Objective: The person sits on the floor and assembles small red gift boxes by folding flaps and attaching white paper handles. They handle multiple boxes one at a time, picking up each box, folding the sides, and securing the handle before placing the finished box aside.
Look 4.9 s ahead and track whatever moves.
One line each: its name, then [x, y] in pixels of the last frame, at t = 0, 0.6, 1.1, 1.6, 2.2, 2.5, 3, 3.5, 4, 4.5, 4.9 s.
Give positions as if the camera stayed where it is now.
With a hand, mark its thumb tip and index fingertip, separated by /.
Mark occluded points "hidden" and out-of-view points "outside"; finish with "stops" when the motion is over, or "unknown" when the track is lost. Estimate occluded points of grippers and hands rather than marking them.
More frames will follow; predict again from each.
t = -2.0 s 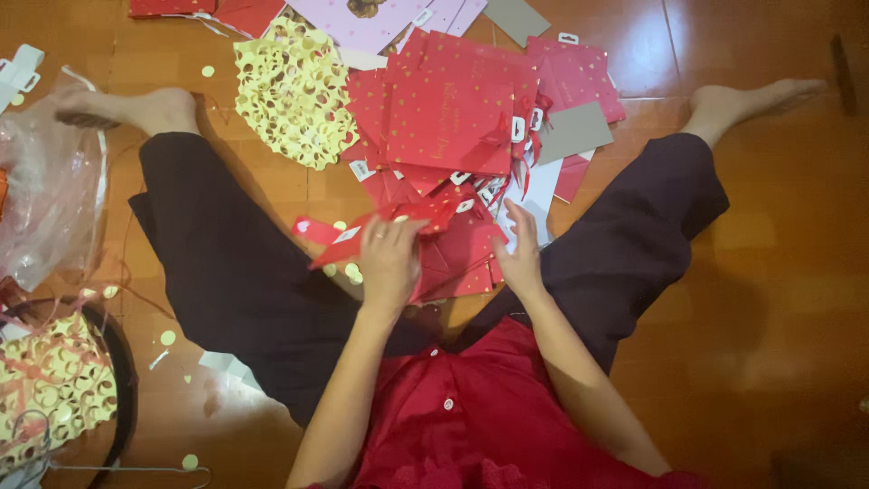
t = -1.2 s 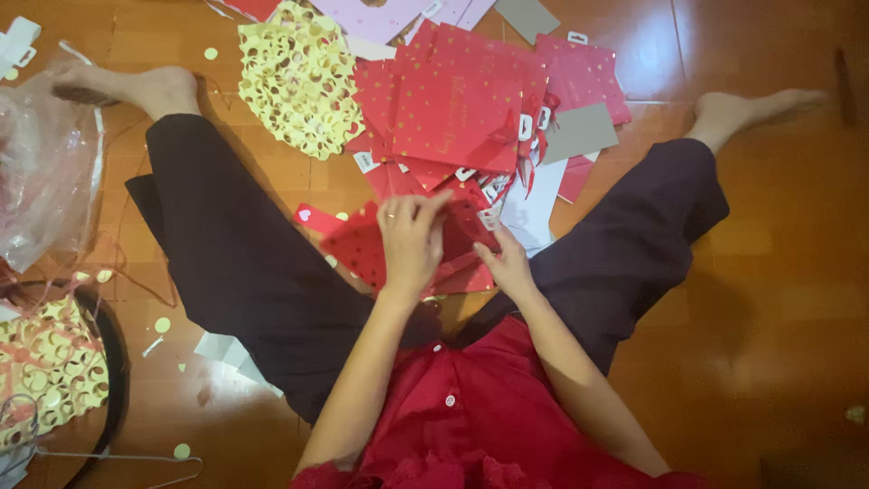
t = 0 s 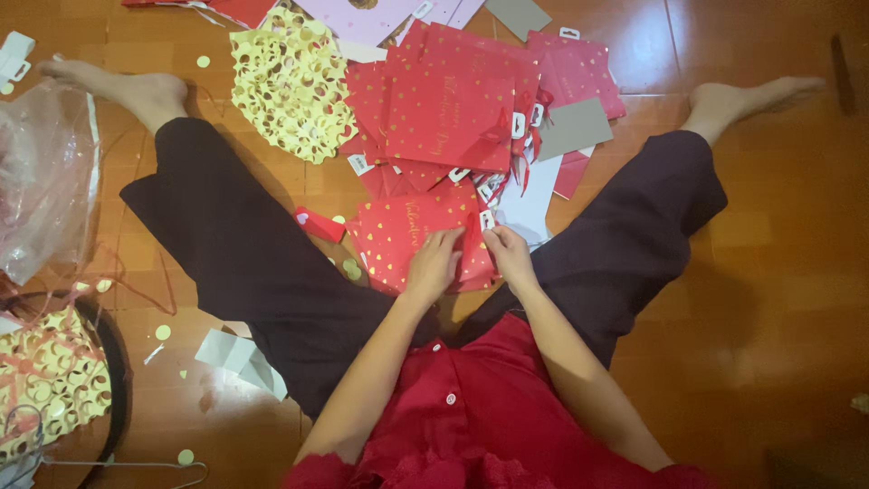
left hand: [459, 253]/[462, 222] [464, 254]/[479, 226] [458, 258]/[468, 233] [448, 235]/[444, 227] [457, 247]/[454, 241] [457, 251]/[454, 245] [454, 249]/[452, 249] [457, 253]/[453, 249] [457, 249]/[454, 248] [428, 234]/[430, 235] [434, 235]/[435, 236]
right hand: [486, 234]/[485, 244] [477, 247]/[480, 247] [478, 245]/[480, 248] [481, 243]/[485, 247] [480, 243]/[476, 239] [475, 252]/[471, 246] [472, 252]/[471, 249] [475, 249]/[474, 246] [478, 238]/[480, 232] [427, 318]/[420, 305] [430, 321]/[425, 312]

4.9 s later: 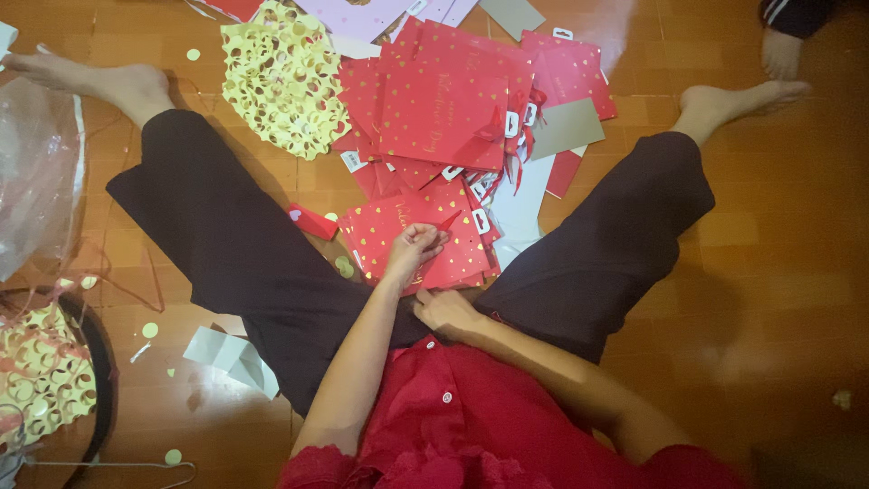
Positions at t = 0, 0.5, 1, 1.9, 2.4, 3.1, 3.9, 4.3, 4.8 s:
left hand: [431, 230]/[432, 231] [443, 240]/[445, 239] [441, 231]/[440, 230] [452, 246]/[446, 243] [458, 246]/[454, 238] [462, 244]/[458, 244] [462, 242]/[459, 242] [460, 241]/[451, 242] [463, 247]/[458, 245]
right hand: [427, 316]/[421, 307] [460, 261]/[458, 248] [455, 251]/[455, 241] [462, 247]/[459, 237] [466, 246]/[464, 248] [479, 234]/[476, 234] [490, 237]/[488, 222] [482, 238]/[476, 234] [480, 239]/[475, 236]

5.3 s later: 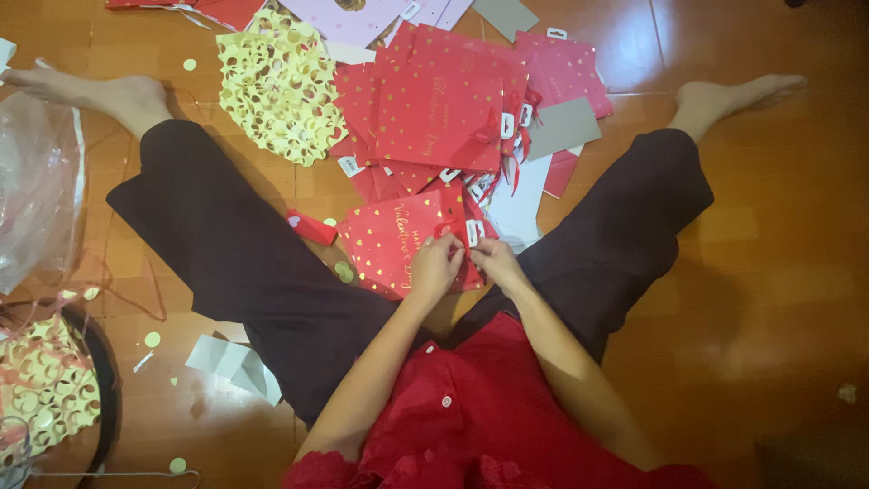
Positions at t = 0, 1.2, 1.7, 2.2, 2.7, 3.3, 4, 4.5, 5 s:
red Valentine gift bag with gold hearts: [405, 242] [404, 245] [402, 246] [427, 236] [487, 115] [460, 102] [460, 102] [454, 95] [452, 79]
red Valentine gift bag with gold hearts: hidden hidden hidden [372, 252] [372, 252] [419, 234] [416, 223] [426, 238] [424, 231]
dark red heart-shaped tag: hidden hidden hidden hidden [540, 159] [472, 131] stops
left hand: [462, 250]/[456, 249] [471, 258]/[459, 262] [461, 245]/[451, 255] [447, 233]/[447, 237] [356, 224]/[334, 209] [336, 221]/[335, 205] [367, 229]/[343, 216] [376, 234]/[363, 204] [383, 233]/[360, 213]
right hand: [469, 254]/[465, 250] [468, 253]/[459, 244] [469, 254]/[467, 239] [482, 263]/[481, 252] [556, 178]/[565, 152] [491, 222]/[494, 213] [471, 240]/[478, 234] [457, 165]/[432, 126] [450, 184]/[451, 150]

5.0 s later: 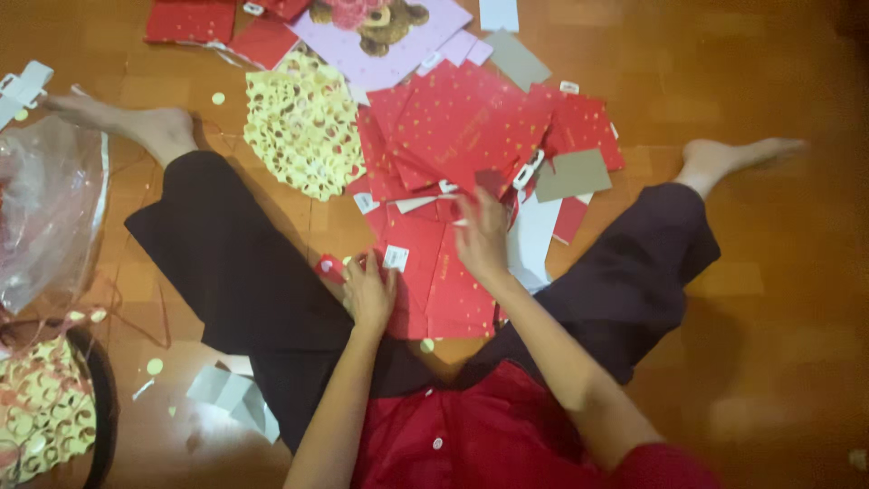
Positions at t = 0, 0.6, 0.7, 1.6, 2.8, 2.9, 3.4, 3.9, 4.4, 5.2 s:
red Valentine gift bag with gold hearts: [434, 278] [424, 270] [421, 274] [422, 282] [426, 286] [426, 287] [407, 286] stops
left hand: [393, 277]/[371, 256] [370, 263]/[361, 267] [360, 264]/[359, 265] [341, 270]/[344, 254] [481, 298]/[481, 288] [475, 283]/[475, 278] [465, 292]/[456, 270] [458, 290]/[458, 291] stops
right hand: [462, 234]/[466, 201] [482, 280]/[487, 256] [481, 279]/[483, 255] [491, 282]/[487, 272] [494, 288]/[495, 263] [492, 288]/[495, 261] [484, 287]/[481, 276] [474, 292]/[473, 283] [472, 295]/[471, 287] [466, 296]/[466, 290]

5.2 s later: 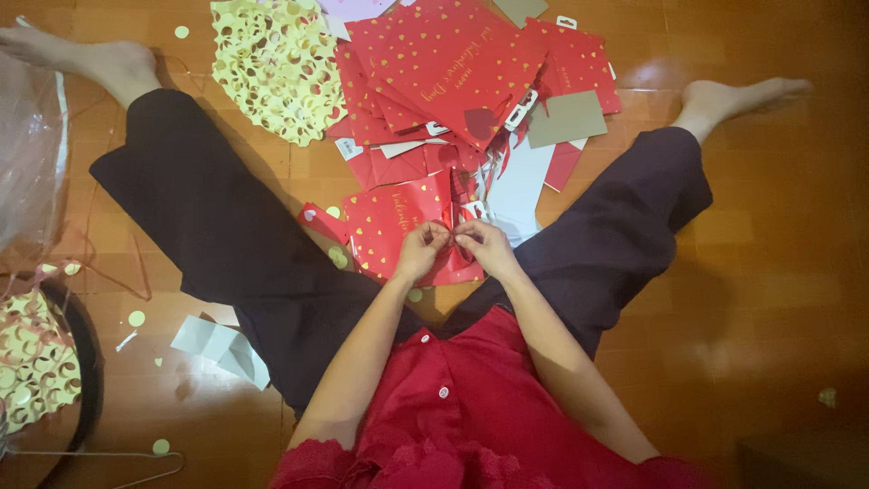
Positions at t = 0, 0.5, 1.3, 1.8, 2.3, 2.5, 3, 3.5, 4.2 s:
dark red heart-shaped tag: hidden hidden hidden [450, 154] [443, 157] [443, 165] [454, 229] [450, 238] [448, 241]
left hand: [446, 234]/[447, 236] [444, 233]/[443, 235] [439, 232]/[436, 232] [433, 229]/[439, 227] [433, 236]/[440, 234] [432, 231]/[438, 232] [438, 231]/[442, 222] [441, 229]/[435, 217] [447, 235]/[440, 231]
right hand: [459, 239]/[459, 233] [461, 231]/[466, 226] [448, 238]/[448, 217] [460, 198]/[457, 185] [443, 176]/[447, 161] [459, 187]/[461, 174] [463, 233]/[465, 218] [457, 234]/[459, 219] [451, 239]/[452, 222]

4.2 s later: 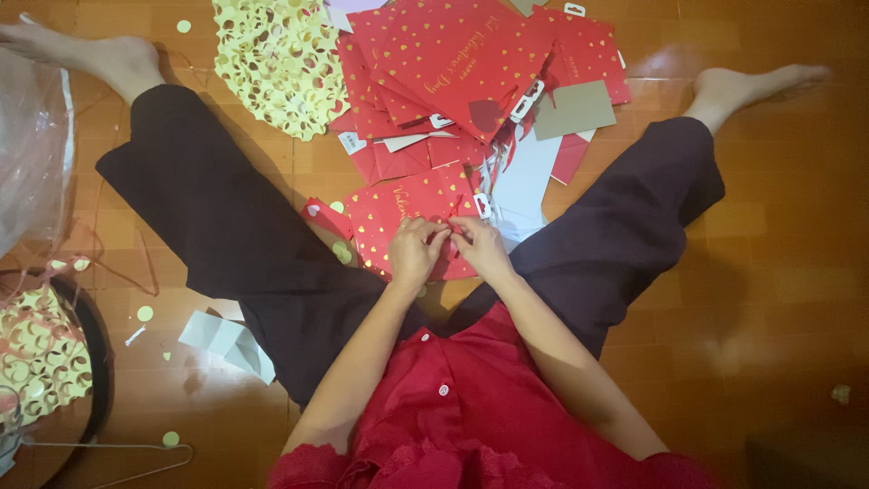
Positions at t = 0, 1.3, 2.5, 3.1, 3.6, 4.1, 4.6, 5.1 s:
right hand: [453, 236]/[454, 219] [462, 247]/[460, 242] [484, 230]/[485, 223] [473, 235]/[470, 226] [469, 236]/[472, 232] [505, 210]/[499, 210] [499, 207]/[494, 204] [481, 220]/[479, 210]

